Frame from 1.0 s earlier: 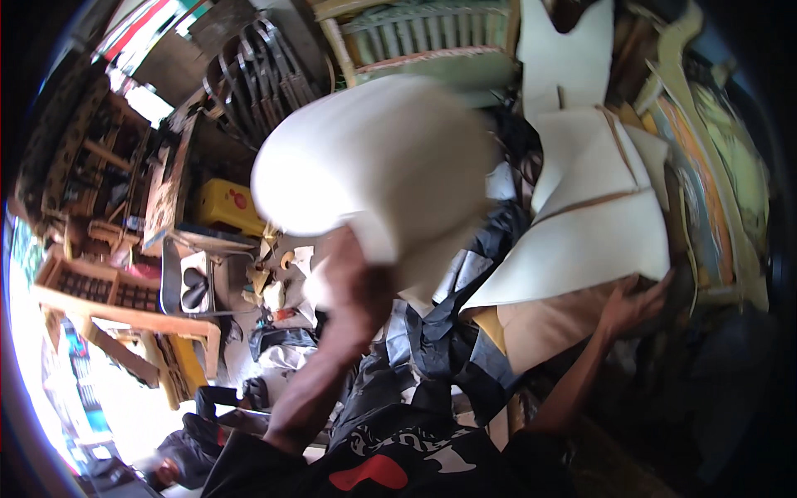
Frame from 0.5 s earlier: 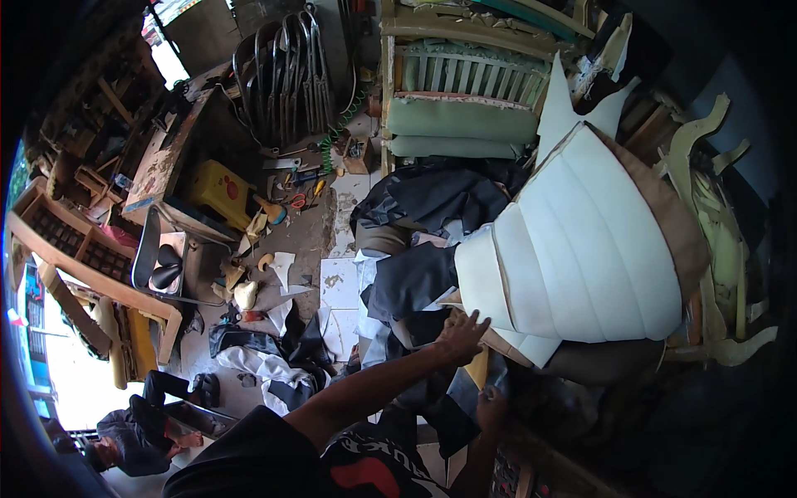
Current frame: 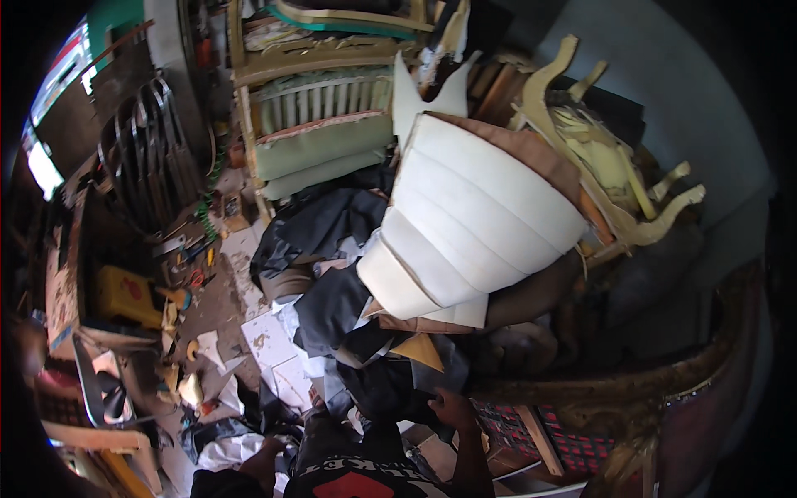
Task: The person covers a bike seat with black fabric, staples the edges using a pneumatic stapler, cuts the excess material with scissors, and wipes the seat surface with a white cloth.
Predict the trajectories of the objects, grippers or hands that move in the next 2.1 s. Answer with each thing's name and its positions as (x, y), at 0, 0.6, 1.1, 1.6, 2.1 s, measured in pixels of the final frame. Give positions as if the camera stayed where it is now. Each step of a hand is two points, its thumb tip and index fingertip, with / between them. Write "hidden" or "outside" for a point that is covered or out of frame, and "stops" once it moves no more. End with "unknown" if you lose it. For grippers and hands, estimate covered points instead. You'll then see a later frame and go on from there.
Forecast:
yellowish foam scrap with stuffing: (523, 345) (523, 345) (536, 349) (548, 352) (609, 300)
left hand: (285, 447)/(283, 445) (387, 318)/(388, 308) (557, 228)/(566, 211) (536, 221)/(547, 204) (523, 216)/(530, 195)
right hand: (428, 404)/(436, 390) (449, 357)/(454, 354) (489, 353)/(488, 356) (523, 341)/(525, 343) (629, 310)/(635, 305)

